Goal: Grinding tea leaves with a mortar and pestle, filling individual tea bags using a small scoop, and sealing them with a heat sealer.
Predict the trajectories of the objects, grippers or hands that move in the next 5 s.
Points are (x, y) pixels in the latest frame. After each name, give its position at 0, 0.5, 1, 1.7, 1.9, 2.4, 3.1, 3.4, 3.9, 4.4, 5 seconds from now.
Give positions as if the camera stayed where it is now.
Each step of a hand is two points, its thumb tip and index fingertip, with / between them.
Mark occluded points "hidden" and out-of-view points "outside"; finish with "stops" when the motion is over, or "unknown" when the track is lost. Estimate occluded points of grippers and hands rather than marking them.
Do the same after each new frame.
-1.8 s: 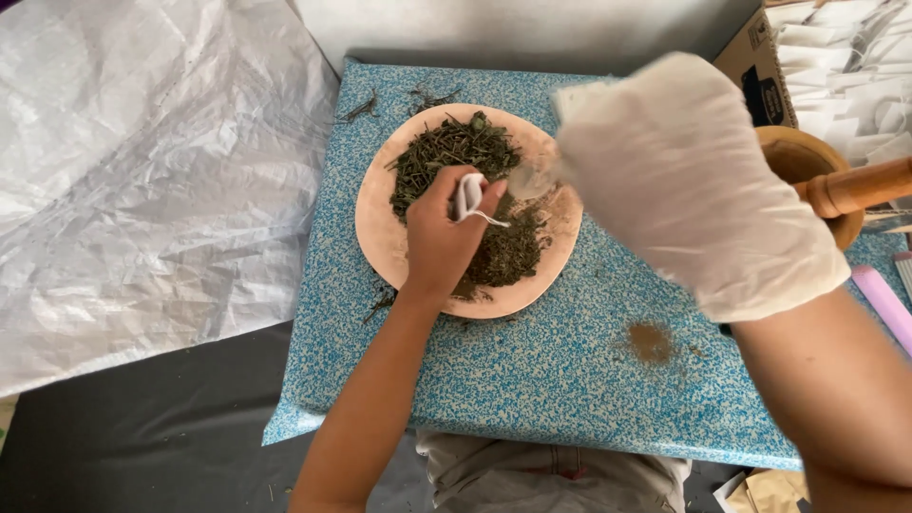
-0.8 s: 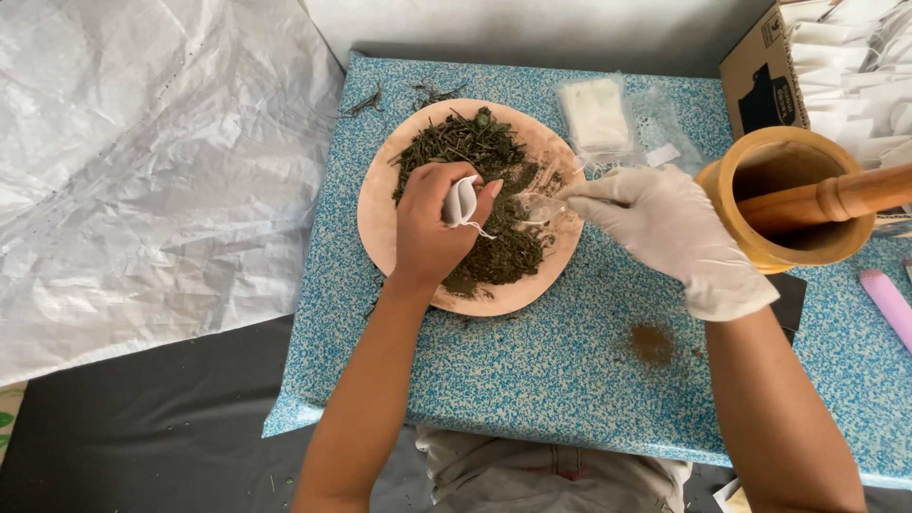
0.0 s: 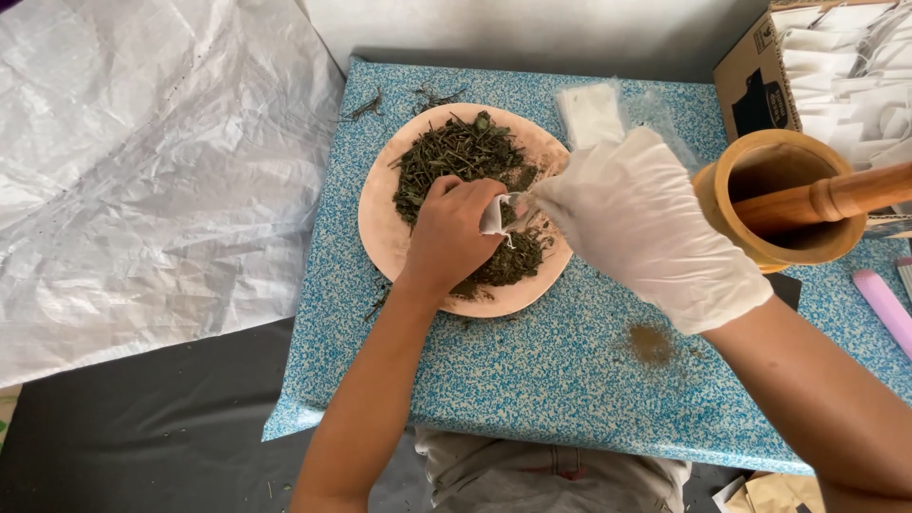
clear plastic spoon: (524, 208) (528, 192) (532, 178) (521, 191) stops
white drawstring tea bag: (494, 215) (471, 204) (443, 190) (612, 223) (665, 257) (816, 362) (822, 285) (810, 284) (810, 284) (810, 284) (790, 289)
left hand: (496, 220)/(503, 197) (510, 216)/(504, 203) (462, 163)/(468, 167) (583, 236)/(584, 204) (632, 255)/(635, 240) (787, 373)/(788, 348) (739, 344)/(744, 333) (714, 363)/(732, 353) (697, 320)/(698, 265) (690, 309)/(690, 257) (686, 310)/(690, 259)
right hand: (538, 208)/(543, 187) (524, 169)/(532, 184) (563, 190)/(555, 180) (621, 233)/(621, 210) (679, 249)/(676, 205) (811, 369)/(825, 325) (831, 284)/(844, 269) (886, 286)/(895, 267) (894, 289)/(883, 271) (879, 286)/(871, 271) (813, 278)/(839, 254)

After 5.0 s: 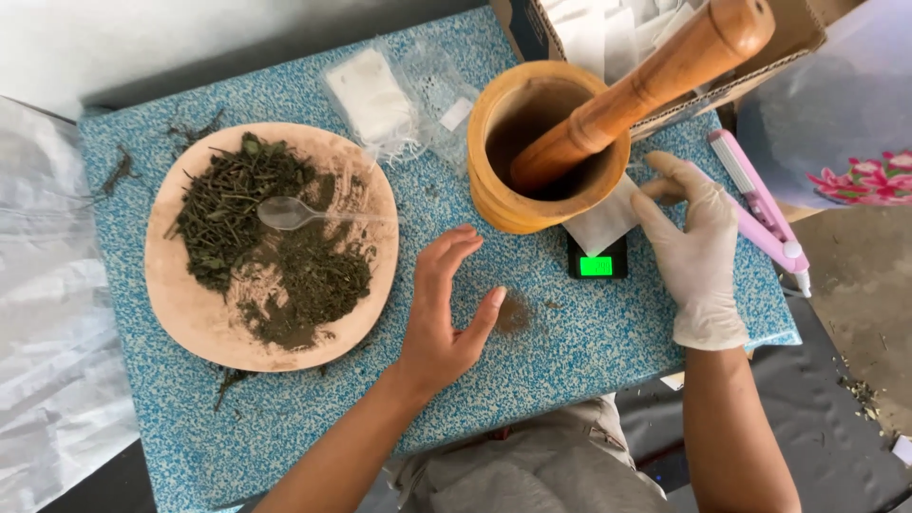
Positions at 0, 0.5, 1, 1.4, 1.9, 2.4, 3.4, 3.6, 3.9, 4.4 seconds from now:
white drawstring tea bag: (604, 218) (763, 9) outside hidden hidden hidden hidden hidden hidden hidden
white drawstring tea bag: hidden hidden hidden hidden hidden hidden (374, 133) (379, 148) (388, 154) (375, 223)
left hand: (501, 290)/(483, 239) (490, 288)/(481, 248) (485, 288)/(481, 257) (317, 228)/(290, 200) (278, 231)/(260, 211) (278, 229)/(260, 209) (285, 231)/(278, 212) (307, 232)/(305, 209) (395, 189)/(367, 145) (354, 216)/(377, 196)
right hand: (628, 194)/(643, 161) outside (701, 9)/outside (531, 258)/(510, 257) (389, 162)/(388, 143) (399, 143)/(410, 157) (403, 124)/(438, 154) (411, 144)/(431, 158) (411, 151)/(429, 152) (376, 183)/(391, 172)

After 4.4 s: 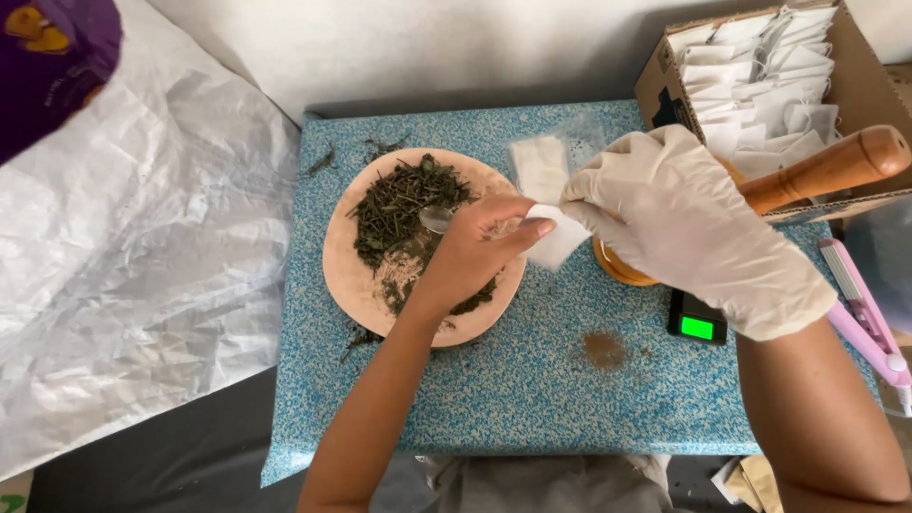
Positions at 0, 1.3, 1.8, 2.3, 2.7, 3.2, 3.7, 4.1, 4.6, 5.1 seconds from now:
clear plastic spoon: (445, 221) (445, 221) (451, 220) (457, 220) (480, 212) (467, 215) (465, 256) (465, 255) (460, 225) (439, 237)
white drawstring tea bag: (554, 235) (494, 291) (438, 256) (359, 224) (364, 228) (366, 232) (370, 234) (383, 233) (425, 237) (437, 244)
left hand: (547, 225)/(558, 217) (530, 296)/(540, 277) (480, 259)/(469, 248) (388, 212)/(374, 214) (391, 215)/(375, 215) (395, 218)/(377, 217) (396, 218)/(379, 217) (405, 223)/(388, 220) (440, 245)/(425, 222) (451, 242)/(438, 238)
right hand: (567, 206)/(577, 201) (515, 292)/(495, 286) (450, 249)/(440, 270) (472, 227)/(472, 218) (504, 218)/(505, 219) (488, 221)/(481, 214) (485, 258)/(470, 251) (482, 258)/(471, 246) (487, 222)/(470, 216) (463, 206)/(491, 233)

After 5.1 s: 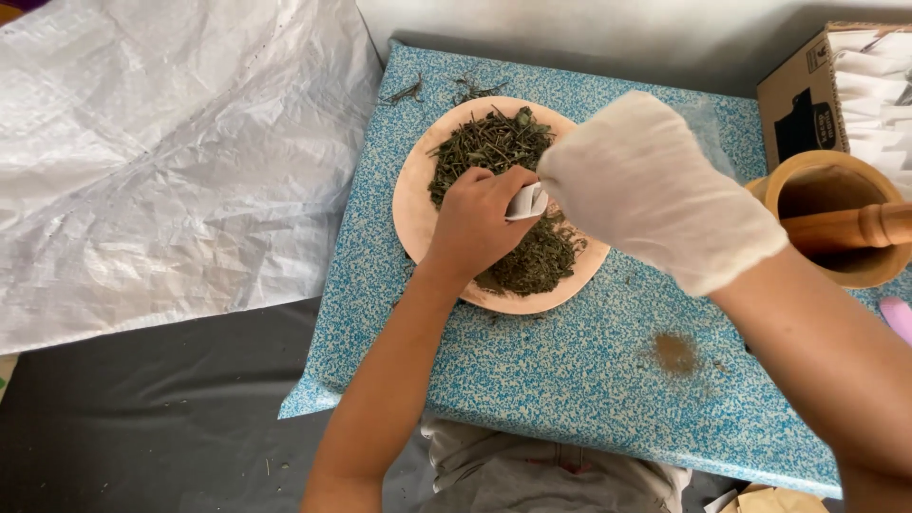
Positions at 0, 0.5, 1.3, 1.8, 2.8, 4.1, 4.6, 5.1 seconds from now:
clear plastic spoon: (542, 192) (558, 145) (517, 197) stops
white drawstring tea bag: (526, 202) (501, 179) (696, 326) (867, 315) (820, 305) hidden hidden hidden
left hand: (545, 203)/(533, 195) (530, 180)/(510, 178) (732, 332)/(791, 317) (819, 358)/(830, 319) (699, 262)/(705, 219) (708, 278)/(718, 248) (637, 192)/(644, 186) (651, 166)/(643, 173)
right hand: (589, 161)/(612, 198) (541, 168)/(652, 154) (694, 334)/(681, 314) (890, 320)/(882, 318) (902, 310)/(889, 300) outside (653, 230)/(655, 203) (652, 208)/(647, 193)

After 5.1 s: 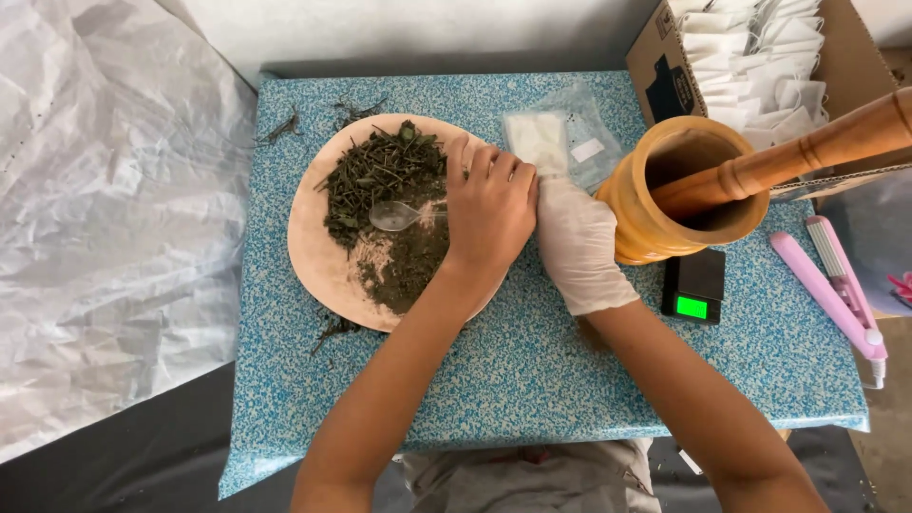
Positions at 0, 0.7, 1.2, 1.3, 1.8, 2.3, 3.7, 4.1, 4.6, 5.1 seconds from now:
white drawstring tea bag: hidden (547, 169) (589, 160) (598, 154) (540, 225) (499, 260) (528, 216) (512, 223) (528, 208) (520, 250)
left hand: (532, 167)/(526, 175) (522, 163)/(519, 163) (525, 162)/(522, 157) (525, 163)/(523, 156) (580, 246)/(564, 167) (520, 263)/(533, 216) (510, 244)/(512, 263) (503, 237)/(505, 253) (523, 244)/(527, 240) (526, 234)/(529, 214)
right hand: (556, 198)/(549, 185) (557, 184)/(573, 181) (616, 167)/(626, 166) (626, 167)/(630, 163) (544, 223)/(548, 213) (506, 258)/(509, 260) (539, 225)/(541, 220) (535, 236)/(521, 231) (541, 226)/(537, 217) (535, 243)/(515, 236)

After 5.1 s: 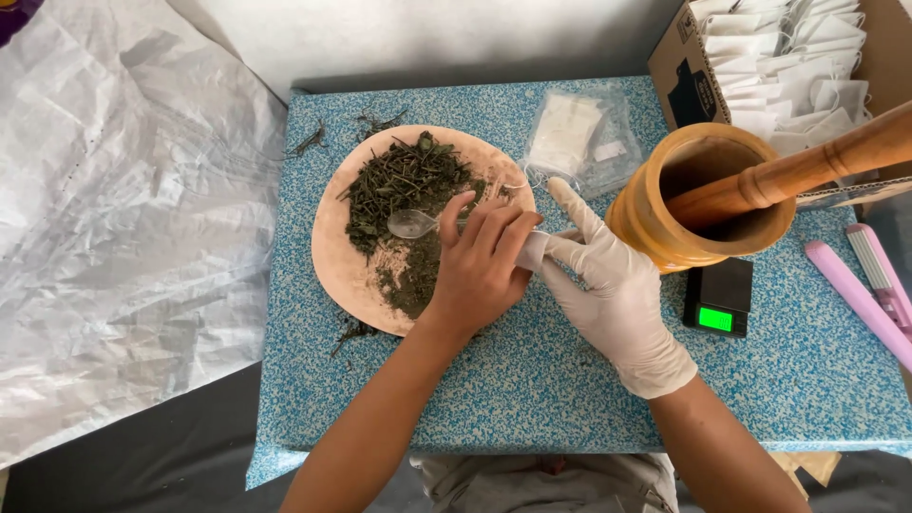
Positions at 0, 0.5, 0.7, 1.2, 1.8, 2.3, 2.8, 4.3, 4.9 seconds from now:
clear plastic spoon: (432, 224) (432, 224) (432, 224) (432, 224) (424, 222) (430, 210) (429, 259) hidden (468, 205)
white drawstring tea bag: (533, 251) (525, 258) (518, 255) (469, 231) (340, 211) (336, 214) (346, 215) hidden (369, 205)
left hand: (539, 235)/(542, 216) (515, 233)/(538, 230) (525, 233)/(534, 229) (494, 217)/(481, 213) (374, 190)/(352, 194) (368, 188)/(342, 192) (377, 192)/(355, 192) (425, 239)/(413, 232) (389, 191)/(366, 193)
right hand: (548, 245)/(528, 237) (529, 258)/(514, 246) (530, 256)/(512, 249) (562, 232)/(547, 217) (445, 226)/(446, 214) (457, 212)/(450, 209) (450, 248)/(440, 246) (443, 165)/(463, 195) (505, 208)/(498, 200)

